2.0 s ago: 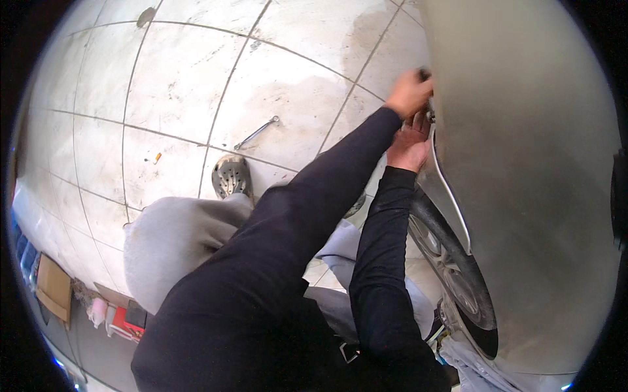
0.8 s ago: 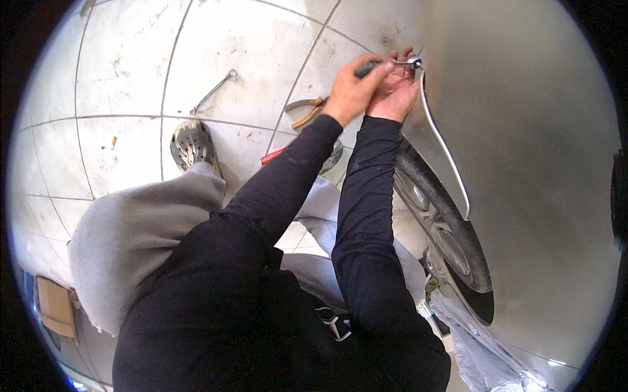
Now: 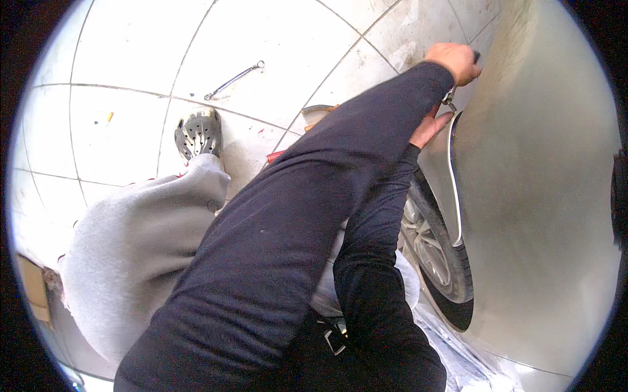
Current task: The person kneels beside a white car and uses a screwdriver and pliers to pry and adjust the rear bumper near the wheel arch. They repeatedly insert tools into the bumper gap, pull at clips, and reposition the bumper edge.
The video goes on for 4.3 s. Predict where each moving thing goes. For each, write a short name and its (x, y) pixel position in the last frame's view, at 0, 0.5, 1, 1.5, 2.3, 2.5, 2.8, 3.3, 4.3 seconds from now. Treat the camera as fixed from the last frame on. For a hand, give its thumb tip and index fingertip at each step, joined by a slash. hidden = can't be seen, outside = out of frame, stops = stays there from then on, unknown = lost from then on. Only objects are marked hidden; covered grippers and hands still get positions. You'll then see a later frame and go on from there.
black-handled ratchet wrench: (464, 75) (460, 94) (430, 110) (425, 117) (451, 82) (448, 109) (448, 103) (430, 109) (450, 103)
left hand: (477, 71)/(461, 66) (479, 84)/(464, 77) (442, 109)/(435, 106) (430, 117)/(426, 114) (475, 57)/(469, 52) (458, 111)/(449, 100) (473, 86)/(462, 76) (436, 105)/(426, 103) (482, 81)/(475, 76)
right hand: (456, 111)/(435, 83) (453, 125)/(440, 98) (451, 126)/(440, 101) (443, 127)/(437, 107) (447, 97)/(443, 71) (448, 132)/(453, 111) (437, 112)/(436, 93) (447, 121)/(439, 98) (446, 121)/(443, 98)

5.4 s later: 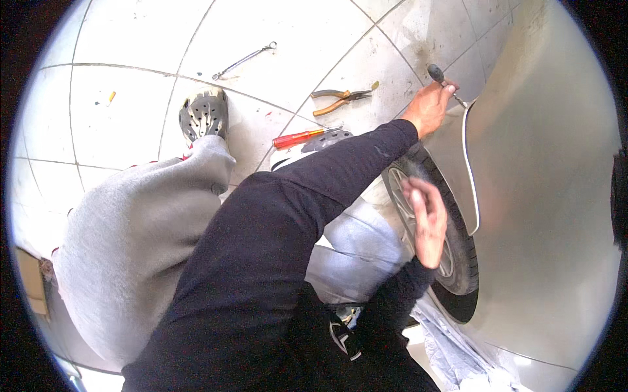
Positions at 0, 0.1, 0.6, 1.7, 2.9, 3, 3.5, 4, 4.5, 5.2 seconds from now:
black-handled ratchet wrench: (446, 84) (456, 73) (441, 58) (450, 77) (428, 60) (439, 74) (448, 75) (452, 73) (445, 70) (466, 56)
left hand: (454, 85)/(453, 89) (457, 85)/(450, 92) (446, 76)/(449, 80) (468, 105)/(458, 110) (447, 85)/(452, 86) (455, 96)/(458, 97) (463, 105)/(464, 101) (471, 90)/(466, 91) (469, 86)/(466, 80) (458, 83)/(449, 83)
right hand: (416, 189)/(415, 179) (410, 224)/(412, 208) (454, 205)/(440, 195) (468, 220)/(463, 195) (472, 222)/(466, 194) (471, 223)/(465, 194) (470, 224)/(466, 196) (470, 225)/(466, 198) (472, 225)/(465, 196) (475, 218)/(470, 191)

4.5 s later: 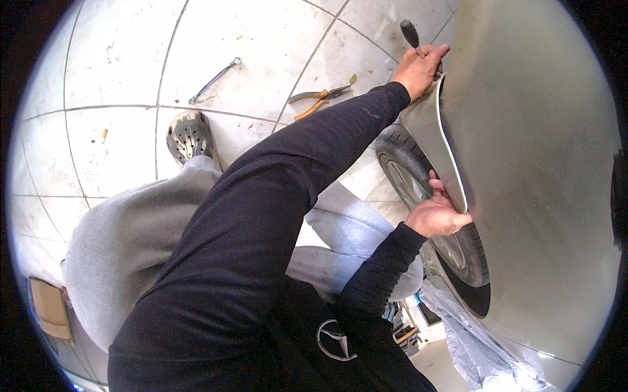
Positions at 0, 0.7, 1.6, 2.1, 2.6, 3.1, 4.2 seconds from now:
black-handled ratchet wrench: (417, 47) (439, 28) (425, 39) (432, 39) stops
left hand: (446, 58)/(443, 52) (437, 59)/(429, 61) (431, 59)/(424, 59) (440, 62)/(433, 55) (435, 49)/(430, 49) (440, 52)/(435, 47) (443, 62)/(437, 51)
right hand: (476, 210)/(465, 179) (478, 202)/(470, 173) (474, 208)/(466, 179) (473, 208)/(467, 180) (474, 197)/(468, 171) (471, 198)/(468, 173) (469, 202)/(465, 180)

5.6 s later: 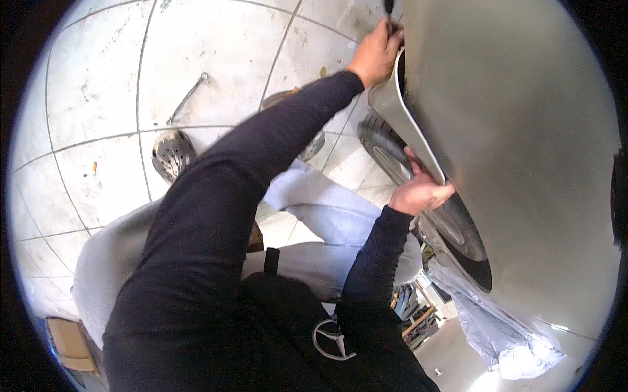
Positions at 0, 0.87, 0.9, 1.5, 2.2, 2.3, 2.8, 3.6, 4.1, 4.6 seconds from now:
black-handled ratchet wrench: (390, 20) (403, 27) (404, 27) (412, 32) (402, 10) (401, 11) hidden hidden hidden hidden
left hand: (404, 36)/(397, 26) (409, 41)/(409, 35) (413, 41)/(412, 34) (416, 47)/(411, 40) (414, 35)/(414, 26) (413, 39)/(416, 24) (406, 31)/(413, 20) (401, 44)/(410, 35) (399, 42)/(404, 36) (393, 45)/(401, 38)
right hand: (455, 177)/(454, 159) (454, 171)/(451, 148) (454, 171)/(452, 149) (426, 209)/(447, 198) (335, 65)/(402, 44) (335, 64)/(399, 44) (341, 65)/(389, 39) (355, 70)/(388, 43) (354, 61)/(387, 35) (357, 66)/(379, 48)

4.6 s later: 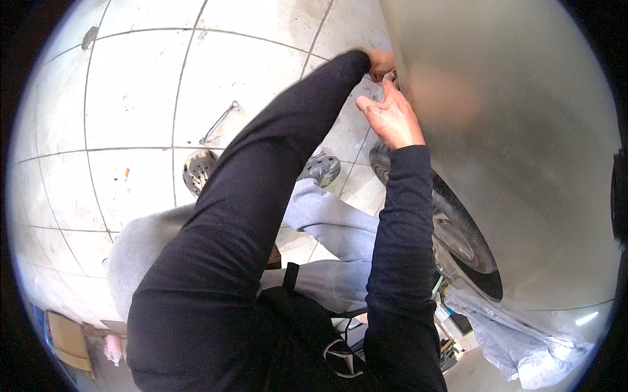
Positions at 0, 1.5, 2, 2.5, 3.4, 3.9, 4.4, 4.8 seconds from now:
black-handled ratchet wrench: hidden hidden hidden hidden (299, 51) outside (136, 59) (145, 55)
left hand: (398, 81)/(405, 74) (405, 84)/(412, 74) (403, 76)/(413, 63) (384, 65)/(394, 54) (296, 66)/(282, 70) (194, 9)/(177, 10) (122, 90)/(112, 98) (127, 85)/(120, 93)
right hand: (365, 98)/(384, 83) (364, 105)/(388, 84) (354, 97)/(388, 72) (344, 90)/(377, 62) (421, 183)/(426, 169) (399, 167)/(402, 150) (419, 168)/(421, 157) (453, 191)/(454, 180)

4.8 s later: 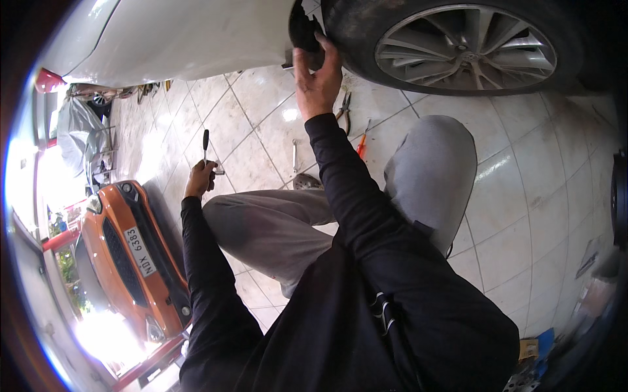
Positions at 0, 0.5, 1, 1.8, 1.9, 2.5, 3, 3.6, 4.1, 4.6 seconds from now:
black-handled ratchet wrench: (205, 152) (200, 161) (203, 142) (306, 135) stops
red-handled screwdriver: (364, 142) (364, 142) (364, 142) (362, 143) (358, 143) (362, 55) (369, 35) stops
left hand: (212, 163)/(215, 168) (208, 171)/(211, 175) (210, 154)/(213, 158) (370, 153)/(362, 148) (364, 149)/(357, 144) (371, 55)/(364, 52) (301, 27)/(301, 15) (308, 31)/(304, 20) (303, 31)/(299, 20) (301, 31)/(297, 20)
right hand: (296, 50)/(319, 36) (261, 34)/(284, 24) (275, 34)/(281, 29) (315, 23)/(313, 23) (304, 21)/(301, 22) (402, 65)/(393, 76) (399, 45)/(390, 69) (401, 47)/(394, 66) (402, 47)/(391, 68) (401, 47)/(387, 69)

